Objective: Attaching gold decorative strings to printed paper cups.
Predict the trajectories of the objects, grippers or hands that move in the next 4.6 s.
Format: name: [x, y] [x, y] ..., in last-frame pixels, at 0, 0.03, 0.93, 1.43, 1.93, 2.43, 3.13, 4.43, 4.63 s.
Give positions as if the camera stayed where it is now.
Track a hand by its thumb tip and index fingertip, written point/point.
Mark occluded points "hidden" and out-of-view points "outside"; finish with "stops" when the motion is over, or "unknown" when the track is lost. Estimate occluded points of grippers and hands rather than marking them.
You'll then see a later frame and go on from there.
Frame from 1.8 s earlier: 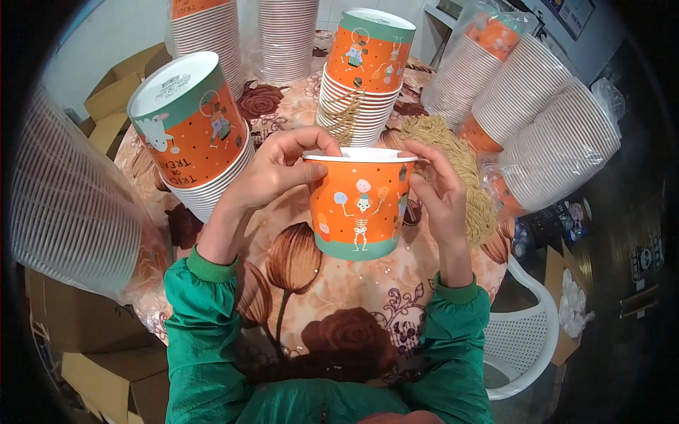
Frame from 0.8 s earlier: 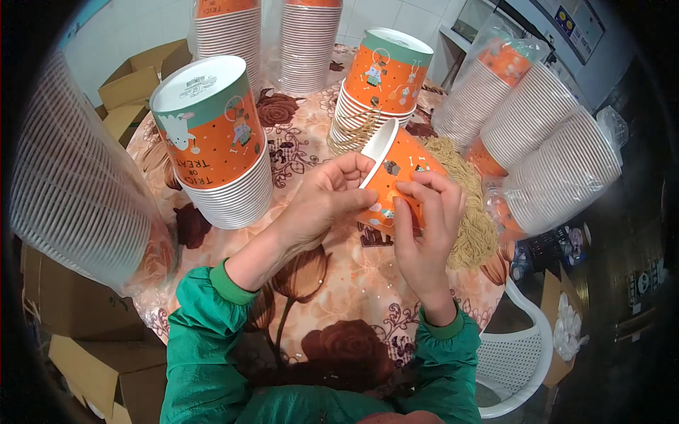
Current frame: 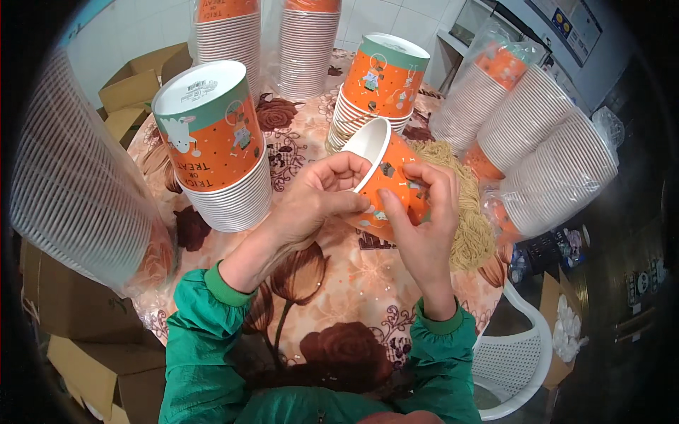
orange printed paper cup: [388, 178] [388, 178] [381, 177] [376, 174] [381, 161] [383, 177] [380, 156] [377, 141] [389, 142]
left hand: [367, 202]/[377, 174] [367, 200]/[376, 172] [363, 195]/[372, 170] [358, 189]/[367, 163] [357, 198]/[373, 189] [352, 207]/[374, 198] [335, 188]/[351, 178] [345, 166]/[344, 137] [362, 184]/[359, 157]
right hand: [384, 192]/[410, 171] [384, 193]/[411, 171] [402, 186]/[410, 170] [405, 199]/[389, 166] [443, 186]/[433, 175] [439, 170]/[435, 147] [375, 209]/[384, 189] [379, 210]/[376, 193] [378, 216]/[376, 196]

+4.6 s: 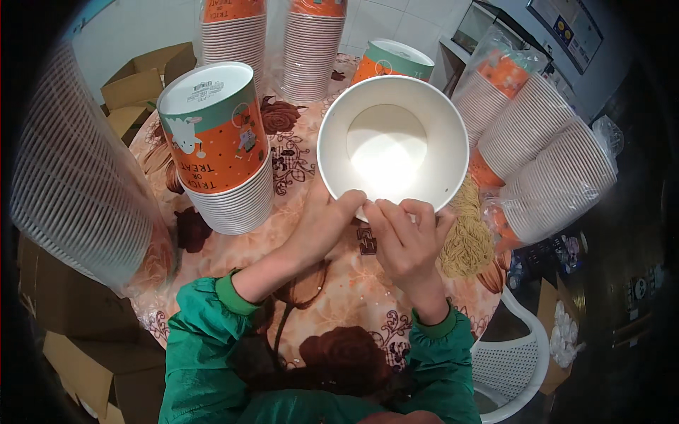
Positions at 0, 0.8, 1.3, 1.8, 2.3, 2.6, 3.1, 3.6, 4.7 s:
orange printed paper cup: [393, 148] [385, 159] [371, 158] [373, 170] [368, 203] [365, 188] [365, 176] [359, 182] [371, 174]
left hand: [365, 190]/[363, 162] [345, 169]/[339, 116] [347, 189]/[337, 178] [361, 212]/[362, 199] [337, 197]/[340, 185] [350, 197]/[352, 166] [350, 212]/[355, 195] [332, 189]/[341, 176] [332, 180]/[340, 163]
right hand: [380, 222]/[379, 202] [391, 209]/[394, 202] [401, 205]/[406, 193] [387, 211]/[394, 201] [418, 198]/[419, 185] [401, 197]/[404, 189] [386, 201]/[389, 194] [394, 197]/[404, 168] [391, 206]/[417, 160]

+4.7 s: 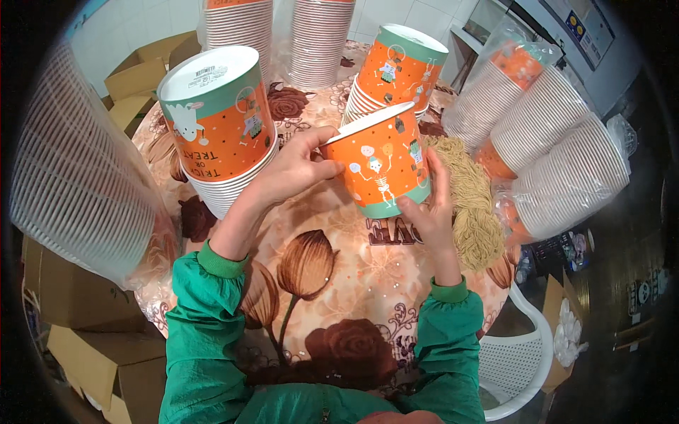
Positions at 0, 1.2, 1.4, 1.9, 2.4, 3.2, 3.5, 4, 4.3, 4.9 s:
orange printed paper cup: [381, 162] [345, 148] [352, 157] stops
gold string: hidden hidden hidden hidden [425, 190] [396, 220] [398, 218] [394, 225] [396, 218] [372, 218]
left hand: [341, 168]/[350, 150] [342, 174]/[350, 170] [349, 185]/[359, 182] [360, 195]/[363, 181] [367, 187]/[367, 181] [373, 235]/[383, 217] [377, 236]/[401, 208] [381, 228]/[379, 227] [377, 219]/[370, 219] [358, 216]/[355, 212]
right hand: [403, 196]/[429, 149] [445, 189]/[446, 187] [446, 199]/[446, 198] [431, 201]/[427, 192] [425, 206]/[426, 197] [408, 227]/[408, 219] [401, 228]/[400, 223] [407, 230]/[408, 227] [414, 222]/[414, 219] [380, 267]/[383, 261]

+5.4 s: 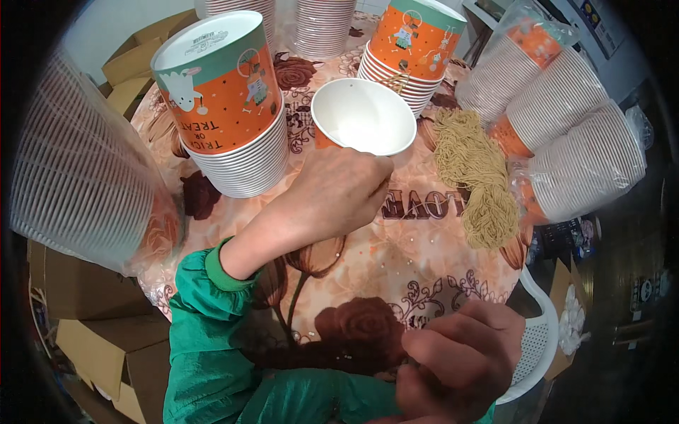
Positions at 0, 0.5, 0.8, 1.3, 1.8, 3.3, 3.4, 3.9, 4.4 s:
gold string: [382, 194] [379, 198] [384, 184] [379, 179] [377, 177] [384, 180] [383, 180] [382, 177] [382, 173]
left hand: [375, 182]/[368, 181] [370, 187]/[373, 173] [372, 184]/[368, 181] [367, 177]/[362, 170] [367, 174]/[357, 173] [376, 176]/[368, 179] [373, 176]/[366, 178] [369, 170]/[370, 159] [367, 169]/[373, 154]
right hand: [394, 368]/[407, 344] [382, 182]/[385, 159] [391, 185]/[386, 179] [394, 185]/[394, 174] [380, 180]/[379, 174] [393, 185]/[396, 179] [392, 186]/[394, 179] [385, 183]/[391, 182] [382, 177]/[387, 175]

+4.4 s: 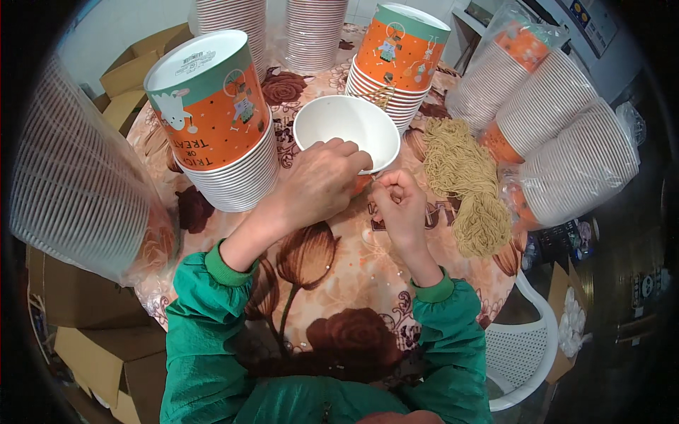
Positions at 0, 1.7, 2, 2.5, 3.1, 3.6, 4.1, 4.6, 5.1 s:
orange printed paper cup: [347, 142] [335, 155] [335, 155] [335, 154] [351, 147] stops
gold string: [373, 184] [375, 192] [367, 199] [370, 202] [353, 199] [346, 199] [351, 194] [356, 192] [352, 198]
left hand: [357, 181]/[362, 167] [367, 168]/[358, 168] [356, 170]/[349, 165] [345, 218]/[342, 196] [321, 190]/[322, 183] [333, 203]/[327, 195] [348, 202]/[341, 197] [343, 183]/[342, 184] [347, 194]/[350, 194]
right hand: [373, 189]/[378, 187] [379, 183]/[374, 190] [362, 209]/[353, 212] [369, 200]/[357, 199] [353, 202]/[346, 203] [341, 212]/[335, 212] [346, 214]/[345, 214] [371, 197]/[370, 196] [363, 204]/[359, 193]

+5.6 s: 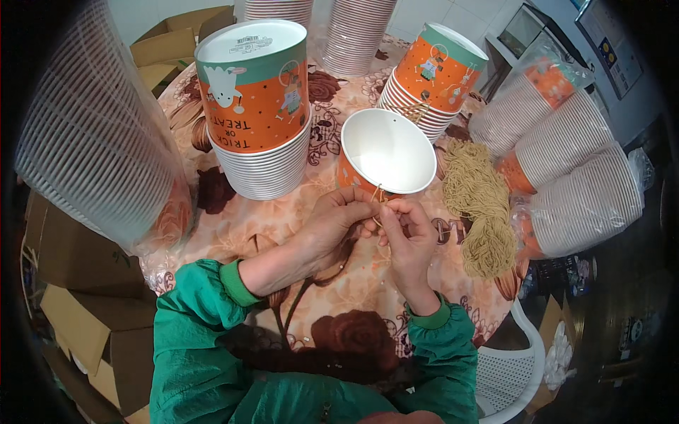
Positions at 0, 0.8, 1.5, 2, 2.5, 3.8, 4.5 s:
left hand: [375, 204]/[375, 202] [374, 202]/[373, 202] [370, 217]/[369, 204] [363, 218]/[365, 207] [363, 217]/[363, 204] [365, 202]/[365, 188] [364, 214]/[372, 199]

